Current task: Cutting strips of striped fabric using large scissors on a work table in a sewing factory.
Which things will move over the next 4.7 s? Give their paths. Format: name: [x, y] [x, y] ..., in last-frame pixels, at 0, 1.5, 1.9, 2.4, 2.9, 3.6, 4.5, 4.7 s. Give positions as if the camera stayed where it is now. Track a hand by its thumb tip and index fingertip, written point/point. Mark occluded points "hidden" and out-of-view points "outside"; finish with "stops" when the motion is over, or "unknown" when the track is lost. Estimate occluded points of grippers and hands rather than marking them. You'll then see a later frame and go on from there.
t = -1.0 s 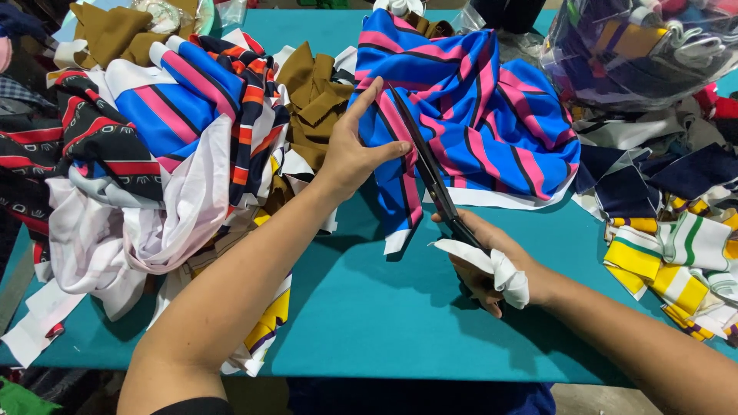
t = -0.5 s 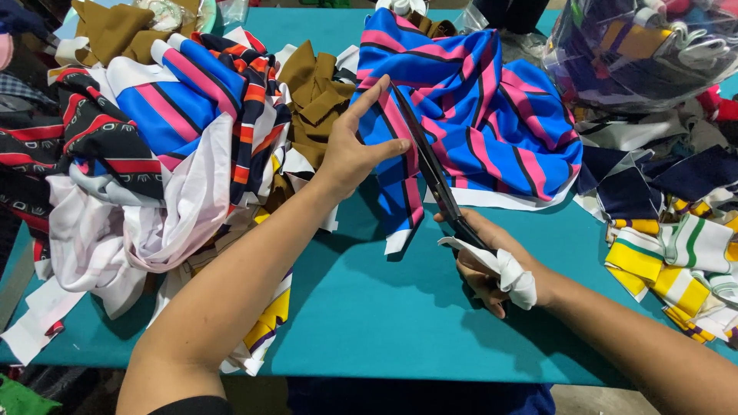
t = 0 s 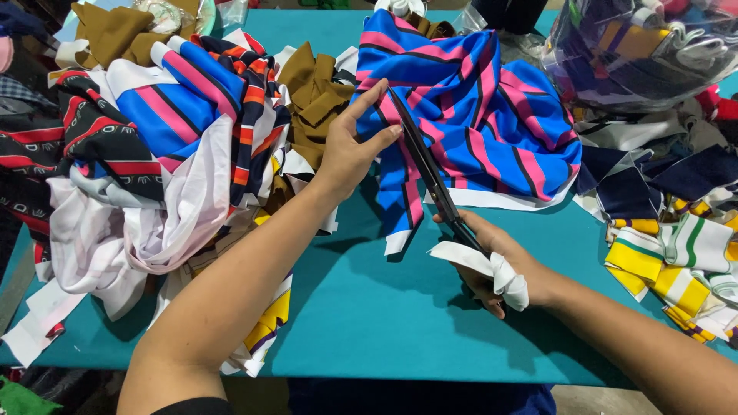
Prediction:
large black scissors with white cloth-wrapped handle: [442, 199] [445, 198] [444, 199] [445, 199] [445, 198] [447, 198] [484, 211] [474, 211]
left hand: [402, 129]/[383, 77] [413, 143]/[390, 77] [408, 137]/[387, 78] [413, 140]/[387, 73] [403, 127]/[388, 79] [412, 142]/[386, 80] [367, 113]/[374, 87] [373, 116]/[381, 89]
right hand: [454, 260]/[439, 218] [448, 221]/[477, 271] [458, 274]/[436, 212] [457, 267]/[435, 215] [456, 267]/[436, 216] [456, 271]/[438, 207] [559, 252]/[501, 199] [543, 264]/[505, 202]

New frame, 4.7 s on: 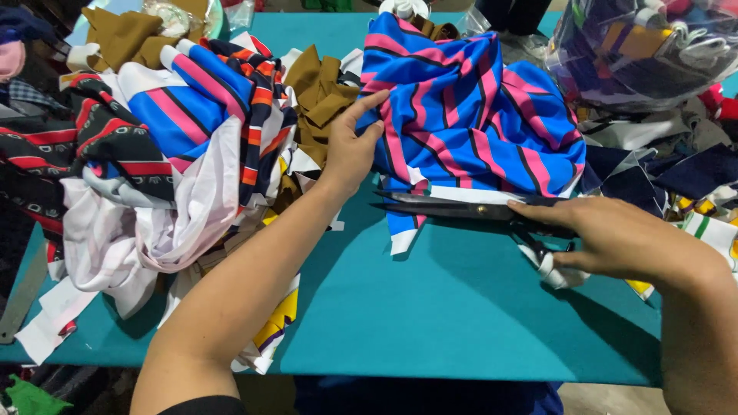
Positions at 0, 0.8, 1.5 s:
left hand: [380, 118]/[388, 91] [392, 130]/[404, 104] [397, 138]/[411, 105]
right hand: [552, 263]/[512, 202] [522, 149]/[533, 119] [454, 228]/[457, 199]

